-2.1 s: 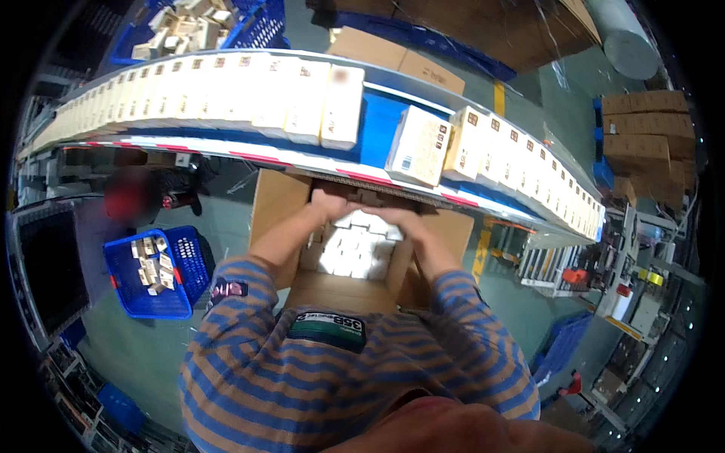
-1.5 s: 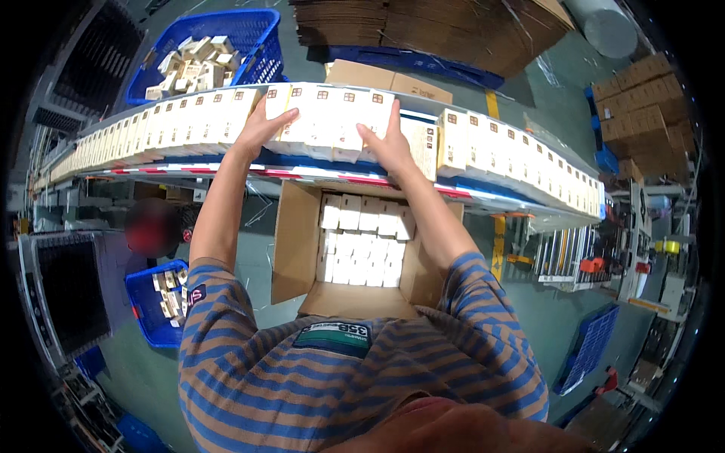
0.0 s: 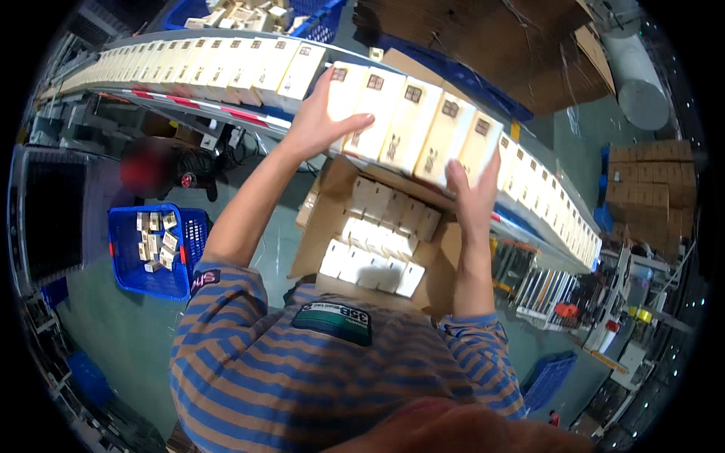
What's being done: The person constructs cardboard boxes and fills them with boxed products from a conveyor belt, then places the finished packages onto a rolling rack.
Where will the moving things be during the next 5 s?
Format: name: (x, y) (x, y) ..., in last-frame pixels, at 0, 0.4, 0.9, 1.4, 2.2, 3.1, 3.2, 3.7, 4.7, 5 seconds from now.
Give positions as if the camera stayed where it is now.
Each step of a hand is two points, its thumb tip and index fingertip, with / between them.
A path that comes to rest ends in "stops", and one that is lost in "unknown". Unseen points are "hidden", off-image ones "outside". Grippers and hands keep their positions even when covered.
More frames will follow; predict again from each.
single cream tissue pack: (476, 151) (410, 267) (413, 260) (413, 260) hidden hidden hidden hidden hidden hidden
row of cream tissue packs: (399, 121) (368, 247) (370, 240) stops
row of cream tissue packs: hidden (270, 70) (296, 78) (370, 108) (380, 227) hidden hidden hidden hidden (392, 225)
long row of cream tissue packs: hidden hidden hidden hidden (231, 74) (271, 74) (269, 73) outside hidden hidden
long row of cream tissue packs: hidden hidden hidden hidden hidden (139, 50) (139, 50) (139, 50) outside hidden
left hand: (367, 126)/(334, 76) (374, 219)/(352, 214) (263, 72)/(234, 60) (319, 106)/(305, 74) (363, 256)/(372, 204) (221, 64)/(194, 59) (223, 66)/(209, 57) outside outside (355, 326)/(362, 303)
right hand: (449, 167)/(478, 143) (394, 231)/(402, 233) (361, 128)/(381, 108) (417, 143)/(460, 110) (384, 261)/(399, 213) (332, 110)/(364, 96) (338, 105)/(367, 92) outside (295, 22)/(326, 2) (404, 221)/(428, 194)

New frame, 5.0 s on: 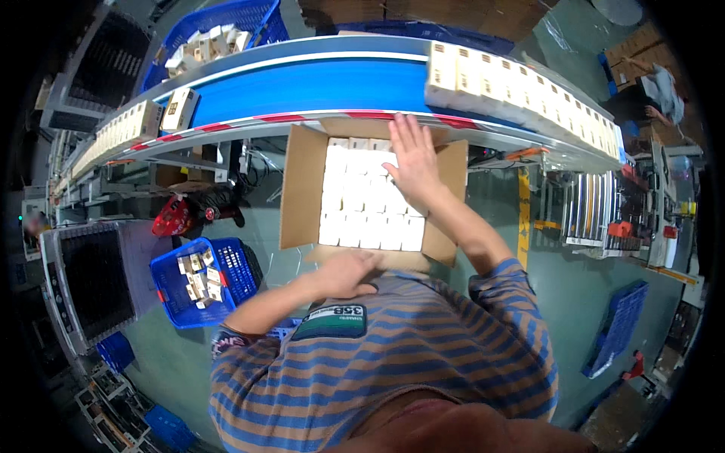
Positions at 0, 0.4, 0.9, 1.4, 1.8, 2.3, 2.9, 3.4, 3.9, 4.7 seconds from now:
brown cardboard carton: (374, 196) (363, 211) (361, 204) (390, 208) (407, 210) (516, 233) (588, 208) (604, 188) (622, 195) hidden
left hand: (367, 278)/(371, 253) (363, 241)/(358, 215) (300, 204)/(277, 187) (360, 206)/(346, 184) (361, 179)/(363, 181) (517, 193)/(511, 201) (587, 185)/(578, 188) (617, 183)/(610, 171) (599, 208)/(592, 197) (416, 403)/(407, 420)
right hand: (384, 158)/(391, 122) (398, 232)/(402, 208) (384, 174)/(395, 153) (426, 197)/(449, 198) (481, 207)/(476, 213) (578, 262)/(564, 266) (627, 206)/(624, 211) (623, 185)/(629, 184) (606, 195)/(612, 189) (489, 256)/(487, 244)

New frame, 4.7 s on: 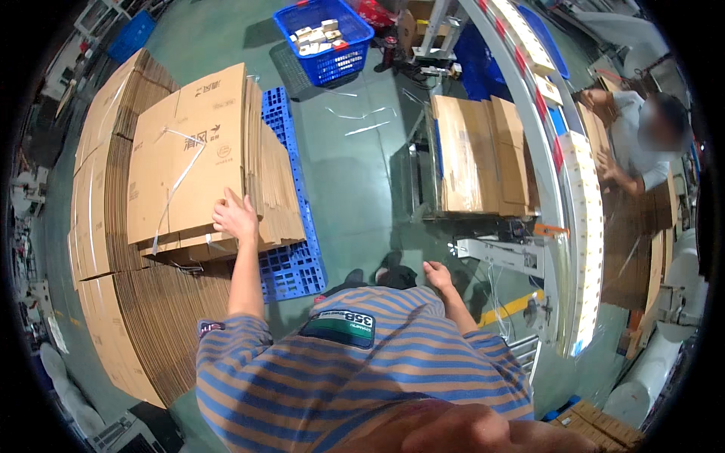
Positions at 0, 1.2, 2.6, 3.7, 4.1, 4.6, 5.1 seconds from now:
brown cardboard carton: (193, 153) (525, 57) (509, 51) (479, 93) (474, 73) (468, 90) (463, 105)
left hand: (244, 199)/(223, 186) (494, 26)/(494, 17) (513, 76)/(528, 71) (468, 65)/(475, 77) (423, 81)/(439, 82) (450, 71)/(462, 50) (446, 86)/(462, 86)
right hand: (421, 265)/(427, 265) (548, 134)/(560, 151) (463, 67)/(482, 82) (487, 203)/(469, 189) (488, 128)/(484, 141) (486, 167)/(488, 176) (474, 148)/(485, 157)

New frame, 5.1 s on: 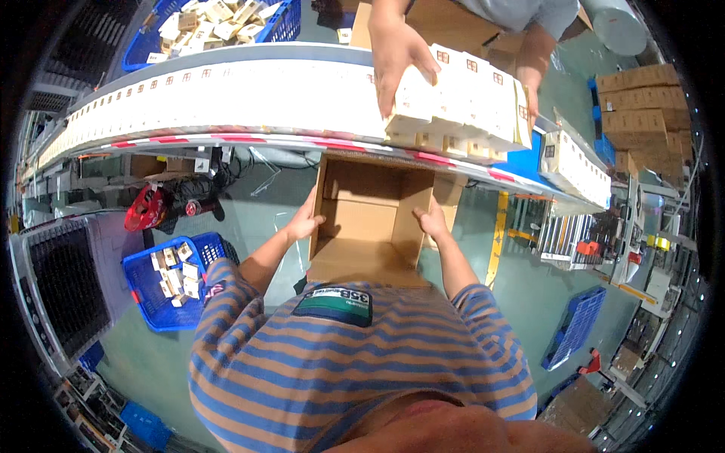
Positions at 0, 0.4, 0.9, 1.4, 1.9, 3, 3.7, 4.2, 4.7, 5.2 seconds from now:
brown cardboard carton: (368, 217) (365, 202) (363, 205) (366, 217) stops
stacked rows of cream tissue packs: hidden hidden (374, 97) (408, 100) (328, 75) (424, 130) (372, 228) (361, 213) stops
single cream tissue pack: hidden hidden hidden hidden hidden hidden (363, 106) (395, 110) (392, 108) (431, 207)
row of cream tissue packs: hidden hidden hidden hidden hidden hidden (252, 95) (299, 93) (335, 100) (379, 201)
left hand: (325, 218)/(317, 185) (313, 213)/(296, 190) (321, 208)/(298, 180) (379, 100)/(347, 70) (280, 63)/(261, 53) (275, 90)/(327, 81) (375, 217)/(368, 204) (273, 98)/(247, 81) (312, 87)/(285, 73) (353, 196)/(327, 154)
right hand: (413, 209)/(421, 193) (408, 198)/(420, 184) (406, 227)/(416, 212) (436, 118)/(470, 99) (432, 77)/(418, 68) (493, 138)/(473, 116) (378, 208)/(383, 200) (387, 118)/(416, 106) (379, 124)/(407, 93) (426, 210)/(447, 172)

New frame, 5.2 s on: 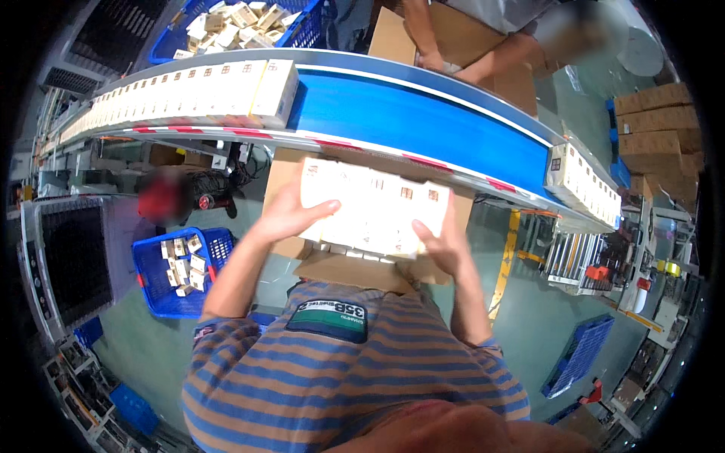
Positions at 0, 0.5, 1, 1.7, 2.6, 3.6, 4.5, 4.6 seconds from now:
single cream tissue pack: (429, 219) (402, 197) (400, 196) hidden hidden hidden hidden hidden
row of cream tissue packs: (372, 207) (362, 194) (354, 193) (320, 185) (320, 185) hidden hidden hidden
stacked rows of cream tissue packs: hidden hidden (276, 96) (304, 91) (259, 82) (323, 248) (305, 238) (305, 238)
row of cream tissue packs: hidden hidden hidden hidden hidden (176, 97) (315, 124) (317, 145)
left hand: (337, 198)/(317, 156) (355, 226)/(355, 189) (333, 231)/(341, 196) (264, 85)/(239, 70) (183, 68)/(213, 70) (322, 228)/(323, 203) (264, 135)/(241, 102) (268, 160)/(241, 122)
right hand: (412, 217)/(439, 180) (363, 223)/(369, 186) (348, 233)/(360, 196) (323, 106)/(367, 76) (323, 76)/(325, 74) (341, 228)/(346, 204) (366, 138)/(416, 98) (366, 164)/(418, 122)

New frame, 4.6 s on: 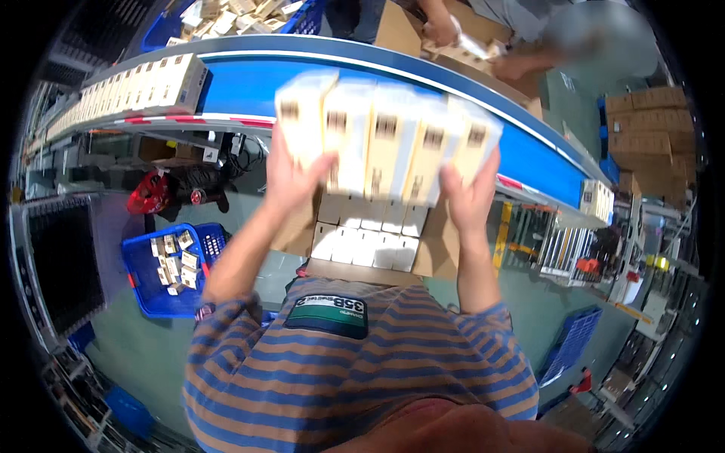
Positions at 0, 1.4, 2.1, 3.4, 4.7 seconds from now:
brown cardboard carton: (368, 226) (356, 246) (373, 225) (403, 229) (571, 267)
row of cream tissue packs: (385, 142) (363, 209) hidden hidden hidden
left hand: (332, 152)/(297, 111) (322, 303)/(329, 297) (381, 240)/(374, 200) (372, 210)/(358, 203) (555, 236)/(548, 243)
right hand: (438, 164)/(474, 130) (337, 240)/(345, 206) (454, 246)/(457, 236) (459, 223)/(466, 223) (601, 275)/(595, 280)

